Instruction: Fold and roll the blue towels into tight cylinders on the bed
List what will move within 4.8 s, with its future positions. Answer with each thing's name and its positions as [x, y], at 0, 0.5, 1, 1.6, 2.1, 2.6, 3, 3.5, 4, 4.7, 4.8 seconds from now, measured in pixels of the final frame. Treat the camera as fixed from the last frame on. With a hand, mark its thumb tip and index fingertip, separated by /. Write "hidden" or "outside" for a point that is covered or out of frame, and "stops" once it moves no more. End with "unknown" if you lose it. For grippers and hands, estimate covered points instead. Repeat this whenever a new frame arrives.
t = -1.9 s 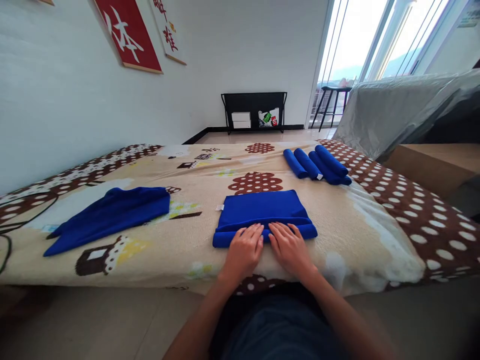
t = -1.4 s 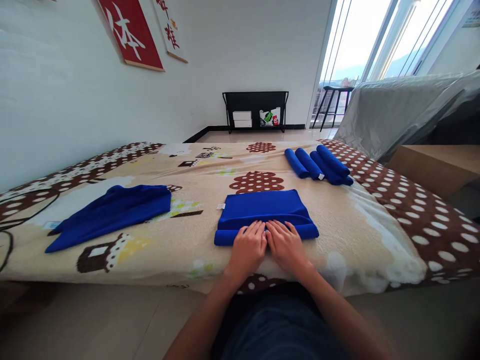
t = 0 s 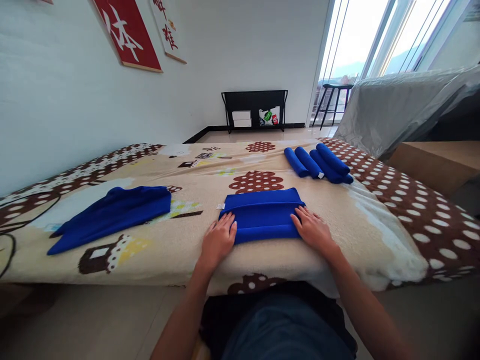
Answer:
blue towel: [264, 216] [264, 215] [265, 218] [265, 217] [266, 222] [266, 225] [266, 223] stops
left hand: [237, 224]/[238, 215] [253, 220]/[252, 210] [221, 240]/[225, 233] [215, 241]/[222, 234] [236, 247]/[251, 231] [264, 251]/[268, 238] [256, 239]/[252, 237] [259, 241]/[266, 231] [258, 236]/[260, 226] [240, 232]/[242, 225] [257, 232]/[259, 224]
right hand: [291, 217]/[292, 210] [279, 215]/[277, 208] [315, 236]/[309, 228] [316, 232]/[311, 229] [303, 243]/[283, 230] [278, 249]/[273, 238] [288, 235]/[285, 232] [280, 238]/[270, 230] [287, 231]/[281, 222] [292, 228]/[286, 222] [279, 230]/[275, 222]

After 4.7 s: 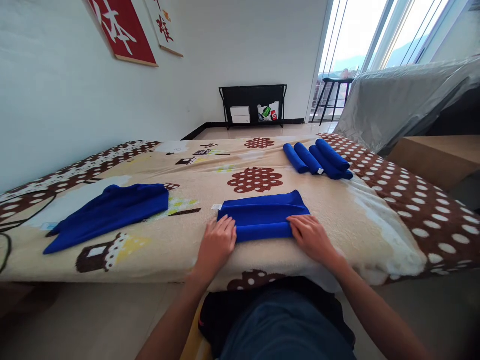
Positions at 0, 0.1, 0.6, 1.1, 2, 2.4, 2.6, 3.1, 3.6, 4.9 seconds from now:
left hand: [238, 229]/[241, 222] [256, 229]/[258, 221] [220, 235]/[226, 222] [218, 240]/[226, 229] [262, 239]/[267, 226] [232, 236]/[237, 227] [215, 221]/[220, 221] [227, 216]/[224, 216] [227, 209]/[224, 210] [233, 219]/[235, 211]
right hand: [291, 225]/[286, 219] [278, 227]/[274, 219] [306, 225]/[305, 210] [312, 229]/[305, 222] [279, 235]/[270, 225] [304, 230]/[297, 220] [309, 214]/[305, 213] [294, 203]/[295, 204] [295, 200]/[297, 201] [292, 209]/[286, 205]

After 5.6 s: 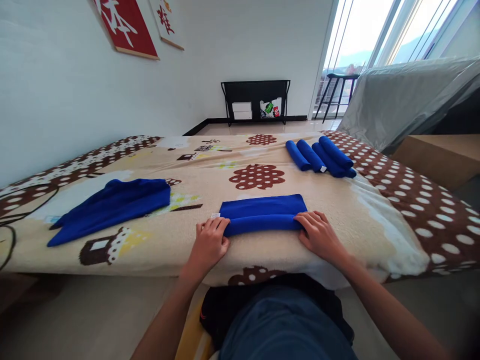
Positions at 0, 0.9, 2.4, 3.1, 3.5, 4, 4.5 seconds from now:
blue towel: [264, 216] [263, 226] [265, 213] [270, 200] [285, 165] [281, 159] [282, 171]
left hand: [222, 235]/[231, 224] [241, 234]/[254, 225] [247, 224]/[246, 208] [236, 214]/[237, 200] [253, 209]/[253, 197] unknown
right hand: [304, 229]/[294, 221] [282, 232]/[269, 221] [289, 220]/[282, 203] [296, 200]/[291, 192] [293, 128]/[283, 138] [271, 133]/[275, 120] [271, 114]/[273, 107]

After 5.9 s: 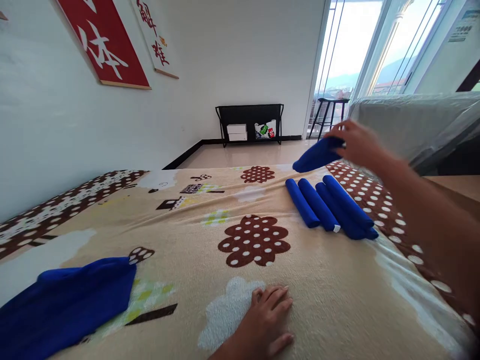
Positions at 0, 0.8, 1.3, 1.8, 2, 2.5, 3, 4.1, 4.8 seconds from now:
blue towel: [319, 154] [307, 201] stops
blue towel: [64, 306] [64, 306] [98, 320] [263, 342] [265, 342] outside [333, 257] outside outside
left hand: [291, 350]/[294, 306] [150, 304]/[147, 288] [160, 280]/[164, 268] [220, 275]/[221, 263] [223, 270]/[222, 264] [251, 285]/[245, 268] unknown
right hand: [333, 138]/[334, 132] [346, 252]/[338, 232] [323, 292]/[312, 285] [320, 290]/[309, 289] [300, 276]/[304, 290] [250, 287]/[242, 263] [479, 201]/outside [358, 274]/[353, 267] [479, 259]/[477, 246]

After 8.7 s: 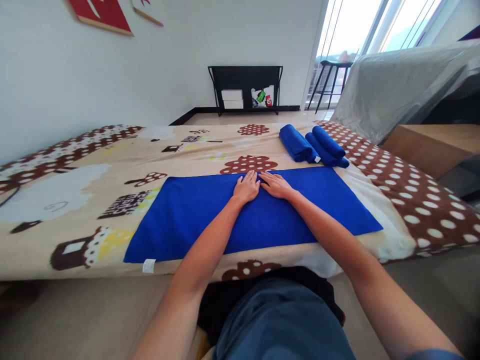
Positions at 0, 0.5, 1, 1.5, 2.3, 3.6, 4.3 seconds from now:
left hand: [261, 181]/[260, 172] [194, 184]/[191, 178] [161, 225]/[162, 211] [136, 252]/[132, 262] [257, 210]/[262, 193] [215, 184]/[213, 177] [258, 181]/[258, 172]
right hand: [261, 184]/[257, 175] [320, 173]/[320, 168] [350, 203]/[346, 191] [375, 222]/[384, 231] [268, 211]/[262, 196] [296, 178]/[297, 172] [255, 186]/[256, 176]

